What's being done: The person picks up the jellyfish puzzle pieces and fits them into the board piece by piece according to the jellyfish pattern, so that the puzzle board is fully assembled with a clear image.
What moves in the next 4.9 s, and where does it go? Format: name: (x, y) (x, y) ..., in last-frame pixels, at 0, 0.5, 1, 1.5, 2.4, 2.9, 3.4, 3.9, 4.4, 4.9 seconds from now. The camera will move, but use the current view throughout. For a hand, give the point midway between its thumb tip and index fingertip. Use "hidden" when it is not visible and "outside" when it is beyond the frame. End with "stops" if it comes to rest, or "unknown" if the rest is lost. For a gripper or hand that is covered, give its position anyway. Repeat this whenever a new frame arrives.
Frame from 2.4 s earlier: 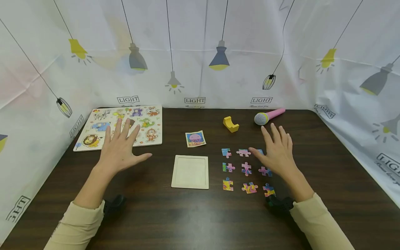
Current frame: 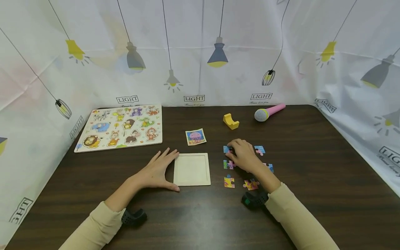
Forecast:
blue corner puzzle piece with pink patch: (227, 149) (228, 149) (225, 150) (219, 149) (198, 150) (185, 153) (181, 158) stops
right hand: (233, 149) (233, 149) (230, 150) (225, 148) (205, 147) (193, 150) (189, 154) (188, 157) stops

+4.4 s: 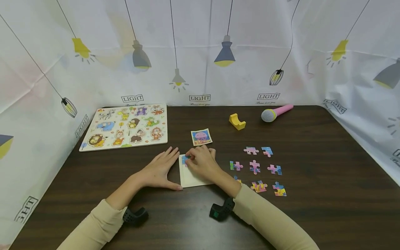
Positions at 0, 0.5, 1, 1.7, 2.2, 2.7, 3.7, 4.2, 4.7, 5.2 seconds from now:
right hand: (193, 158) (193, 159) (191, 159) (196, 156) (221, 143) (248, 138) (259, 149) stops

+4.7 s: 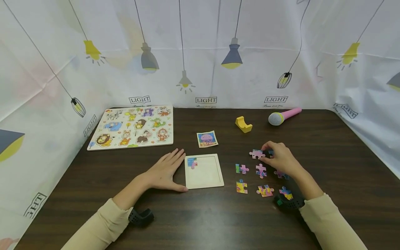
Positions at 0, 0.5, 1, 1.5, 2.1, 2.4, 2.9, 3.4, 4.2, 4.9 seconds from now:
pink jellyfish head puzzle piece: (257, 153) (255, 154) (253, 149) (245, 146) (229, 148) (221, 149) (209, 152) (202, 157) (201, 161) (200, 161)
right hand: (266, 153) (266, 151) (264, 148) (255, 145) (240, 147) (232, 147) (219, 149) (213, 153) (211, 157) (209, 159)

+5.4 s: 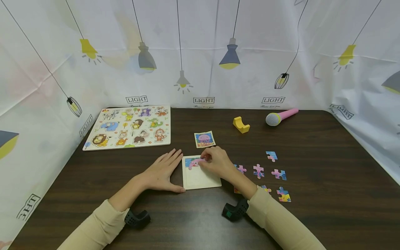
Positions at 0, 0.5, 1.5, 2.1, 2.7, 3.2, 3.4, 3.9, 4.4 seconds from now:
right hand: (207, 160) (207, 160) (225, 151) (253, 144) (278, 147) (277, 153) (276, 154) (279, 155) (280, 153)

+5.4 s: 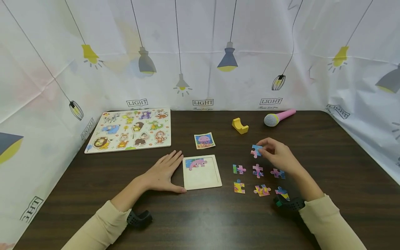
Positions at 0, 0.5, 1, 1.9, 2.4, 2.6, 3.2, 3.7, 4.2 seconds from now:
blue corner puzzle piece with pink tab: (257, 151) (240, 154) (223, 156) (209, 161) stops
right hand: (262, 148) (246, 151) (230, 152) (216, 156) stops

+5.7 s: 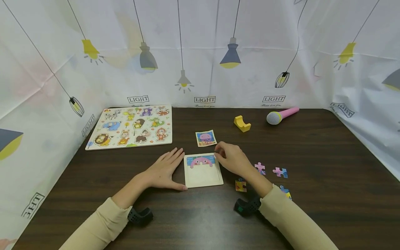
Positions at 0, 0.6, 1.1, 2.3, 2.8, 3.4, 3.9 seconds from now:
green, blue and pink puzzle piece: hidden (240, 167) (240, 167) (241, 165) (237, 164) (223, 164) (207, 164)
right hand: (222, 153) (240, 156) (247, 164) (246, 164) (242, 162) (228, 161) (214, 162)

